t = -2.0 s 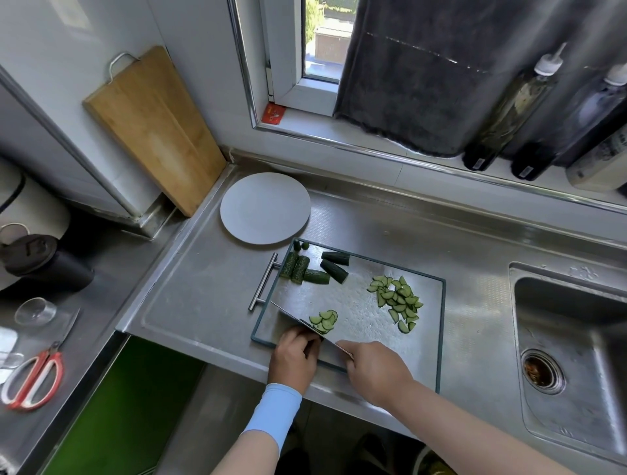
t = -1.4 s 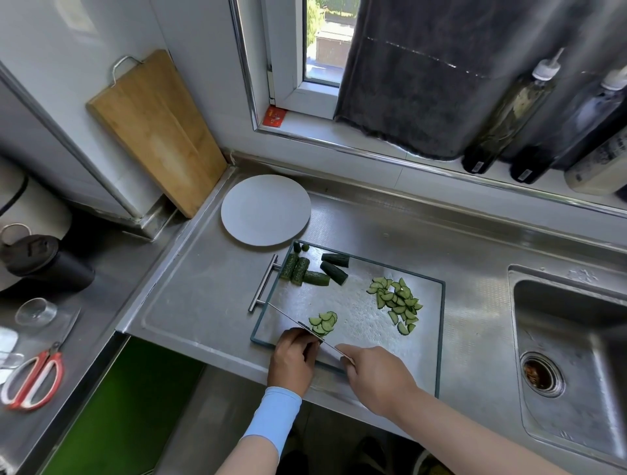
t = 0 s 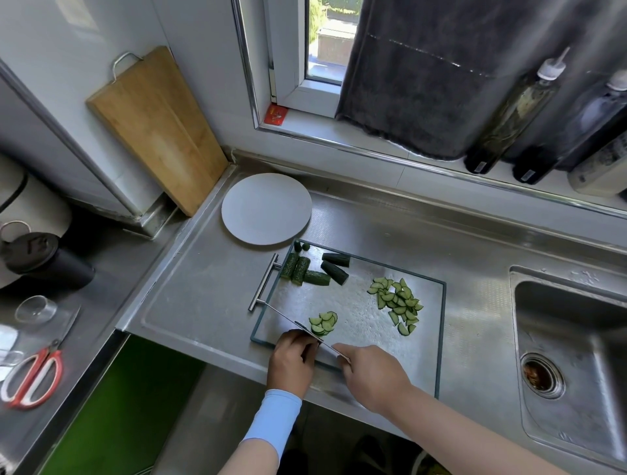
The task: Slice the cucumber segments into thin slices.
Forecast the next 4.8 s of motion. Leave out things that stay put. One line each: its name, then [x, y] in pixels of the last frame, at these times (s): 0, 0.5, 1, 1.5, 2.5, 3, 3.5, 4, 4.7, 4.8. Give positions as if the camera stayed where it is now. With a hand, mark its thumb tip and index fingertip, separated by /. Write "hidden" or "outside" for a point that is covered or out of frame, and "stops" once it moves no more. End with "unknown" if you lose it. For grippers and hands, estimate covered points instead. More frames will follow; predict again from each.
right hand: [344, 354]/[335, 351] [345, 355]/[336, 357] [343, 355]/[336, 357] [348, 360]/[345, 370] [347, 362]/[340, 369] [343, 360]/[331, 348] [348, 363]/[340, 372] [344, 362]/[337, 369] [349, 364]/[343, 375] [348, 364]/[342, 374]

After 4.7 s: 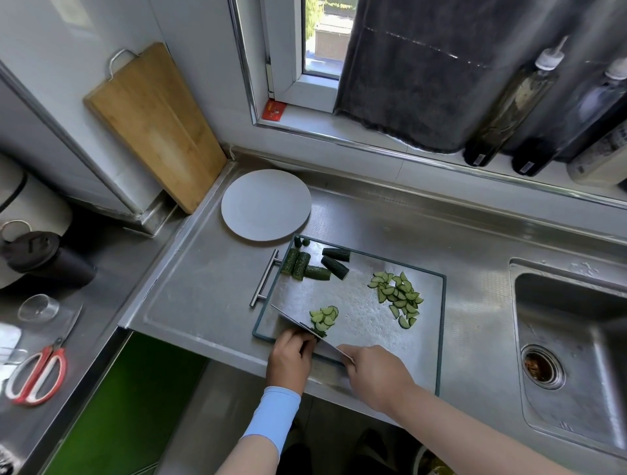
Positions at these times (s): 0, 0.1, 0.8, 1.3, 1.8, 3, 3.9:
right hand: [350, 356]/[344, 367] [349, 356]/[344, 367] [343, 355]/[333, 345] [349, 358]/[347, 370] [344, 353]/[333, 346] [344, 355]/[335, 360] [343, 355]/[347, 373]

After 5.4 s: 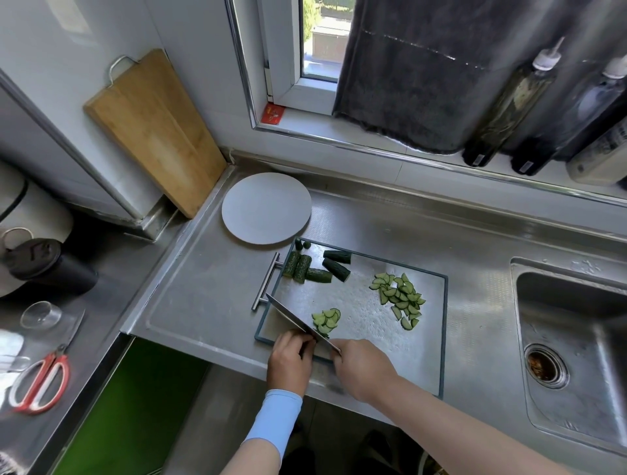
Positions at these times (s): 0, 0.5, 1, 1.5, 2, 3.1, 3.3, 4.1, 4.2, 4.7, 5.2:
steel cleaver: [305, 326] [346, 300] [387, 312] [392, 313] [382, 313] [381, 315] [401, 306] [451, 273] [453, 273] [401, 322] [418, 305]
small bunch of cucumber slices: [326, 319] [340, 323] [367, 300] [357, 313] [348, 326] [376, 291] [370, 299] hidden hidden hidden hidden
large pile of cucumber slices: [400, 297] [400, 297] [400, 297] [400, 297] [400, 297] [400, 297] [400, 297] [415, 292] [418, 289] [407, 287] [407, 287]
left hand: [311, 345]/[311, 341] [325, 318]/[331, 310] [354, 305]/[368, 311] [355, 300]/[374, 304] [352, 305]/[379, 301] [320, 307]/[322, 286] [347, 304]/[342, 279] [426, 310]/[401, 261] [430, 302]/[405, 257] [347, 293]/[355, 269] [376, 286]/[392, 257]
right hand: [338, 352]/[334, 364] [381, 323]/[368, 320] [408, 326]/[403, 317] [421, 320]/[419, 320] [414, 315]/[412, 319] [409, 342]/[410, 361] [428, 340]/[425, 356] [471, 307]/[463, 319] [474, 307]/[465, 318] [438, 343]/[449, 362] [450, 326]/[452, 341]

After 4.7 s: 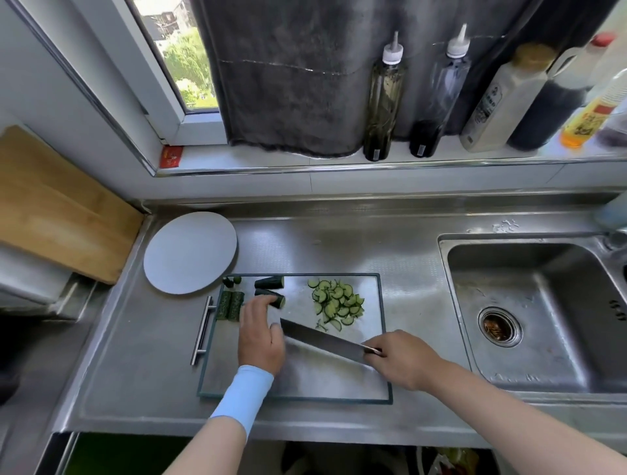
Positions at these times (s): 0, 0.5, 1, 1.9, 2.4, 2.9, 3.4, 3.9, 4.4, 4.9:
steel cleaver: [328, 342] [344, 318] [322, 314] [298, 330] [292, 334] [305, 319] [289, 342] [280, 345] [275, 349] [280, 336]
tapered dark cucumber segment: [271, 298] [271, 298] [275, 300] [279, 346] [273, 360] [273, 360] [276, 355] [278, 352] [277, 356] [280, 348]
short green cucumber segment: [253, 310] [253, 310] [253, 310] [253, 310] [248, 318] [249, 297] stops
left hand: [270, 328]/[274, 300] [302, 309]/[311, 276] [273, 306]/[272, 281] [275, 352]/[275, 341] [248, 340]/[248, 324] [246, 309]/[253, 302] [277, 370]/[278, 358] [278, 363]/[280, 355] [281, 365]/[281, 357] [277, 357]/[279, 357]
right hand: [367, 353]/[379, 371] [378, 331]/[382, 346] [348, 338]/[346, 355] [337, 353]/[343, 368] [321, 350]/[325, 369] [332, 337]/[336, 353] [326, 355]/[333, 370] [314, 352]/[301, 341] [314, 360]/[303, 349] [313, 346]/[303, 344]

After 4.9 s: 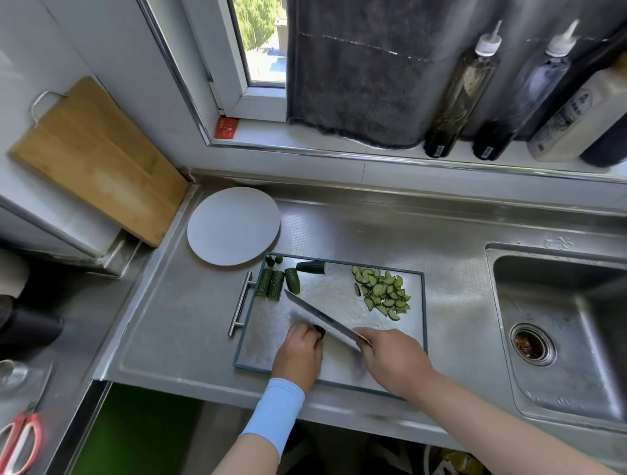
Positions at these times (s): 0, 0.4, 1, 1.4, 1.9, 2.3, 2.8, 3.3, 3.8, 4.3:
steel cleaver: [326, 319] [323, 328] [320, 334] [320, 331] [311, 328] [321, 334] [311, 327] [318, 335] [311, 330] [311, 334]
tapered dark cucumber segment: [319, 332] [315, 332] [311, 336] [313, 332] [313, 333] [312, 334] [310, 335] stops
left hand: [317, 340]/[318, 340] [315, 344]/[317, 343] [316, 349]/[319, 342] [317, 345]/[318, 339] [316, 346]/[318, 341] [317, 348]/[318, 342] [316, 347]/[318, 340] [318, 347]/[318, 338] [317, 347]/[318, 339] [315, 352]/[316, 342]
right hand: [361, 334]/[348, 331] [364, 345]/[349, 346] [360, 349]/[347, 341] [360, 344]/[349, 344] [351, 344]/[343, 352] [361, 350]/[350, 345] [351, 344]/[343, 354] [357, 353]/[349, 350] [349, 345]/[339, 352] [353, 354]/[339, 348]

